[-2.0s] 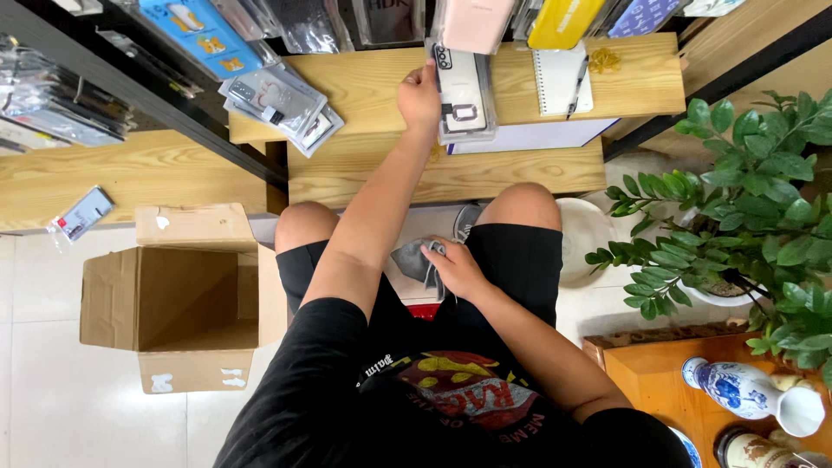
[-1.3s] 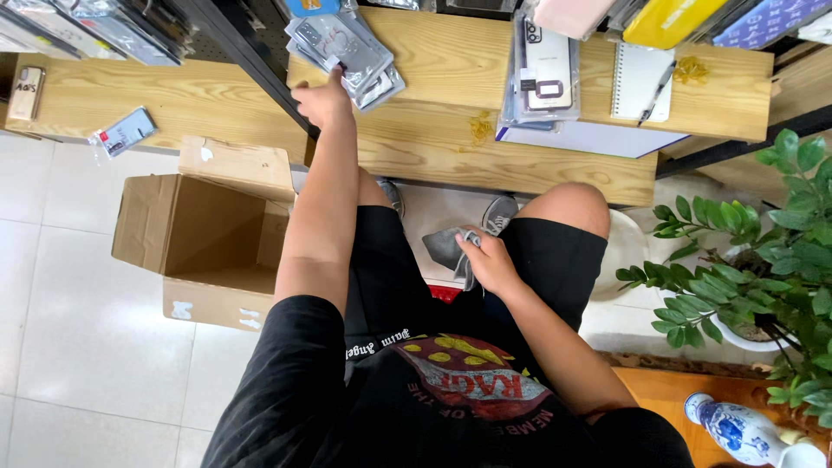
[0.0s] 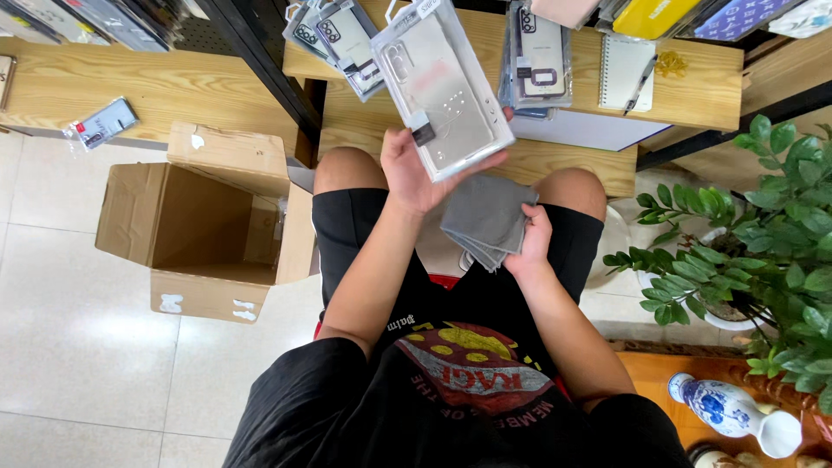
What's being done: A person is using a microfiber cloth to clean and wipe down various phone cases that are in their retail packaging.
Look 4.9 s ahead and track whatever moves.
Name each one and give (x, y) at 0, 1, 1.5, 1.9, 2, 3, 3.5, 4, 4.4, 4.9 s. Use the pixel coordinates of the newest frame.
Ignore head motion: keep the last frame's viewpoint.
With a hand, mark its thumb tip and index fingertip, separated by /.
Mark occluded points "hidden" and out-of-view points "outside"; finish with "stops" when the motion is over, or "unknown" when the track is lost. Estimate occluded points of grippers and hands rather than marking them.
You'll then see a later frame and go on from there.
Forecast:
gray microfiber cloth: (487, 218) (511, 159) (472, 211) (442, 249) (459, 250) (475, 195) (434, 208) (421, 238) (451, 236) (440, 175)
packaged clear phone case with heart design: (442, 91) (465, 199) (471, 179) (435, 164) (425, 159) (455, 178) (413, 164) (398, 162) (376, 164) (443, 191)
left hand: (411, 126)/(460, 82) (457, 201)/(478, 153) (429, 180)/(479, 151) (407, 162)/(437, 121) (415, 165)/(412, 112) (449, 188)/(447, 144) (412, 179)/(403, 132) (406, 171)/(381, 125) (355, 140)/(350, 114) (426, 196)/(442, 159)
right hand: (519, 203)/(508, 197) (495, 212)/(498, 156) (420, 247)/(432, 197) (428, 270)/(426, 235) (472, 241)/(467, 207) (473, 226)/(484, 177) (431, 236)/(433, 201) (413, 264)/(408, 235) (476, 225)/(464, 212) (406, 246)/(399, 184)

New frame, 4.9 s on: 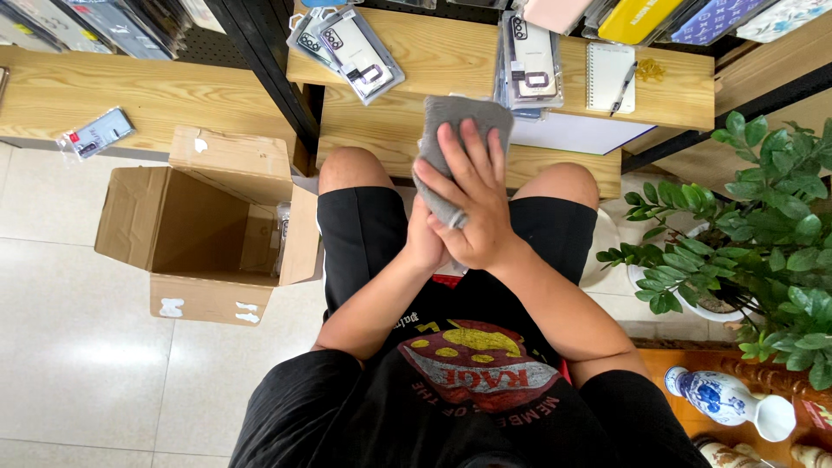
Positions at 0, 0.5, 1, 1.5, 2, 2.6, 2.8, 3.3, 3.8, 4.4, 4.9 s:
gray microfiber cloth: (460, 149) (496, 135) (474, 212) (475, 221) (497, 143) (463, 204) (454, 222) (478, 188) (466, 244) (504, 226) (489, 221)
packaged clear phone case with heart design: (455, 175) (451, 171) (408, 154) (395, 149) (468, 203) (441, 174) (413, 165) (415, 196) (398, 183) (435, 162) (447, 177)
left hand: (439, 181)/(451, 147) (402, 175)/(431, 157) (352, 138)/(388, 136) (337, 150)/(389, 98) (458, 201)/(470, 152) (405, 174)/(449, 144) (375, 166)/(415, 126) (380, 245)/(382, 151) (392, 271)/(353, 148) (381, 143)/(386, 112) (440, 202)/(432, 105)
right hand: (428, 219)/(421, 159) (481, 160)/(491, 111) (468, 220)/(463, 192) (474, 217)/(463, 198) (470, 204)/(470, 136) (428, 256)/(431, 203) (426, 266)/(426, 223) (490, 187)/(483, 171) (468, 225)/(456, 222) (501, 206)/(502, 195) (490, 213)/(493, 189)

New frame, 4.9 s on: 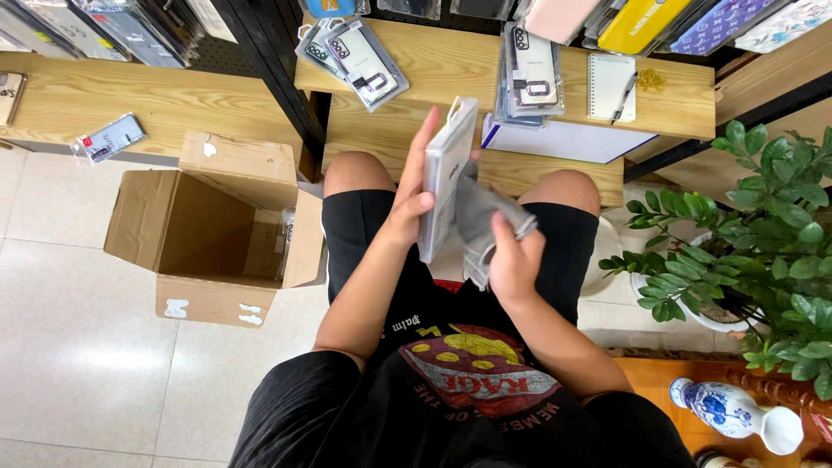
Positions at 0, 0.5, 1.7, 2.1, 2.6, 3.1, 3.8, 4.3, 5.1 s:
gray microfiber cloth: (487, 224) (466, 174) (494, 152) (472, 155) (468, 181) (452, 225) (469, 161) (440, 251) (463, 167)
packaged clear phone case with heart design: (446, 179) (452, 207) (459, 186) (454, 210) (456, 188) (435, 165) (452, 205) (431, 163) (433, 183)
left hand: (439, 202)/(432, 110) (502, 124)/(460, 112) (430, 155)/(451, 117) (430, 178)/(451, 142) (416, 159)/(458, 137) (390, 142)/(449, 122) (438, 169)/(460, 128) (383, 136)/(442, 120) (379, 159)/(439, 134)
right hand: (489, 215)/(491, 192) (444, 210)/(431, 148) (509, 179)/(495, 186) (432, 204)/(440, 136) (442, 207)/(466, 145) (411, 254)/(429, 207) (452, 209)/(450, 151) (420, 306)/(394, 262) (455, 193)/(445, 156)

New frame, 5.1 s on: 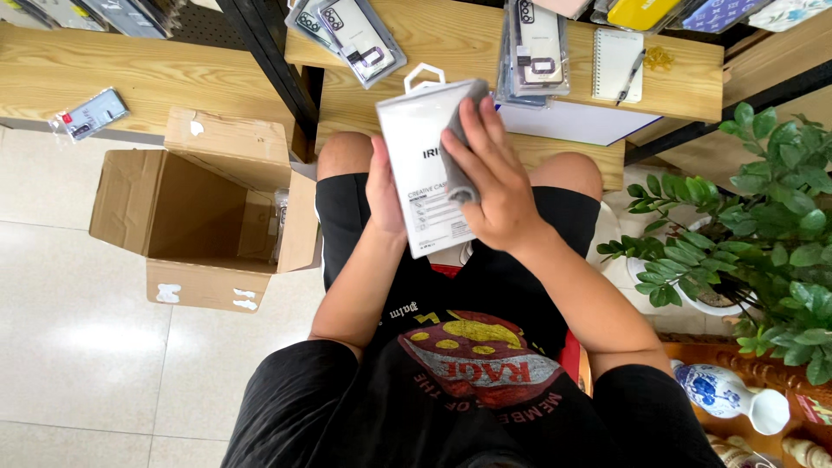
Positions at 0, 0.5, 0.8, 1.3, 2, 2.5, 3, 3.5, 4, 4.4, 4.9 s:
gray microfiber cloth: (465, 149) (460, 234) (463, 221) (467, 209) (456, 254) (476, 230) (496, 220) (539, 174) (557, 104) (476, 131) (474, 147)
packaged clear phone case with heart design: (433, 166) (399, 147) (405, 145) (383, 142) (391, 154) (432, 148) (470, 131) (515, 94) (540, 40) stops
left hand: (376, 141)/(440, 114) (342, 118)/(413, 89) (344, 116)/(424, 83) (315, 150)/(364, 90) (325, 140)/(410, 86) (431, 135)/(384, 85) (412, 137)/(425, 90) (453, 139)/(439, 111) (459, 144)/(455, 128) (464, 141)/(457, 138) (463, 142)/(460, 139)
right hand: (456, 177)/(447, 138) (451, 248)/(445, 217) (458, 235)/(452, 205) (472, 215)/(471, 180) (467, 238)/(451, 232) (453, 226)/(469, 199) (497, 184)/(500, 187) (544, 134)/(549, 138) (568, 71)/(570, 73) (494, 124)/(493, 102) (483, 152)/(480, 131)

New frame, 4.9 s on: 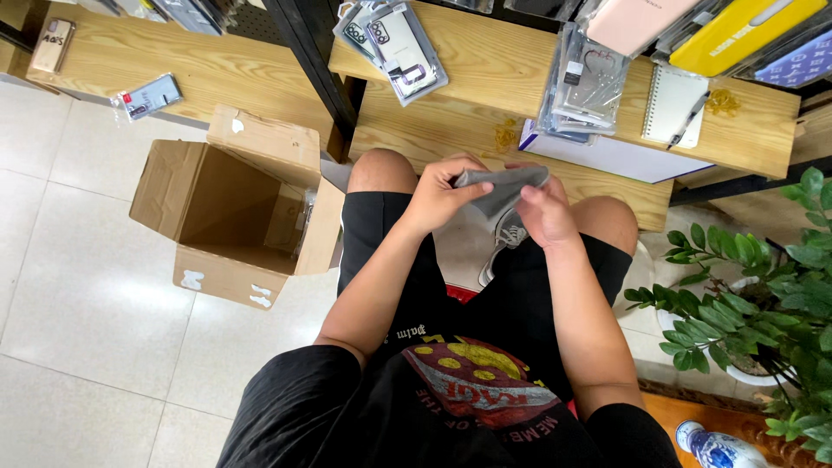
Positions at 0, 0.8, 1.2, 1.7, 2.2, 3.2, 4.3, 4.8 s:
gray microfiber cloth: (502, 189) (516, 186) (529, 186) (522, 195) (511, 192) (543, 180) (462, 240) (495, 246)
packaged phone case with purple trim: (403, 53) (422, 61) (451, 91) (432, 130) (474, 154) (465, 170) (471, 180) (483, 188)
left hand: (490, 185)/(487, 182) (411, 80)/(406, 90) (422, 154)/(433, 108) (393, 161)/(442, 97) (457, 234)/(469, 146) (447, 190)/(464, 130) (437, 217)/(474, 181) (483, 233)/(476, 169)
right hand: (511, 192)/(512, 170) (521, 174)/(527, 166) (530, 166)/(537, 161) (522, 172)/(528, 171) (508, 174)/(515, 171) (541, 165)/(547, 179) (430, 261)/(468, 206) (504, 234)/(506, 187)

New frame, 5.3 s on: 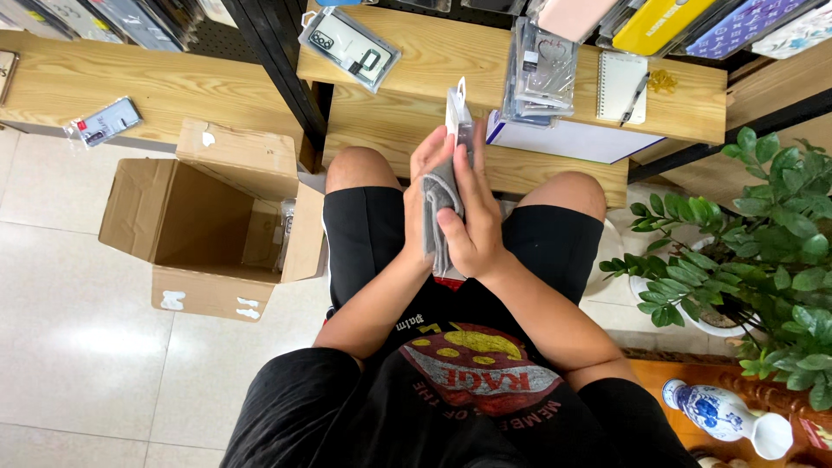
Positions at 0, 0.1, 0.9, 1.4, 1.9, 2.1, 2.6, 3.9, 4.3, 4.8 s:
gray microfiber cloth: (443, 218) (436, 225) (469, 233) (441, 197) (475, 154) (464, 179) (464, 225) (467, 186) (450, 261) (539, 209)
packaged phone case with purple trim: (459, 156) (452, 151) (403, 157) (445, 172) (453, 189) (447, 179) (419, 159) (452, 189) (441, 174) (405, 159)
left hand: (437, 174)/(451, 137) (430, 171)/(445, 135) (368, 129)/(409, 110) (421, 176)/(430, 135) (426, 188)/(453, 158) (410, 180)/(448, 152) (367, 141)/(412, 119) (414, 167)/(462, 158) (392, 142)/(460, 122) (348, 138)/(406, 104)
right hand: (442, 207)/(458, 148) (433, 218)/(445, 163) (492, 225)/(481, 192) (423, 248)/(415, 184) (466, 175)/(490, 110) (462, 184)/(482, 130) (473, 212)/(471, 177) (435, 237)/(423, 182) (434, 324)/(402, 272) (565, 199)/(573, 186)

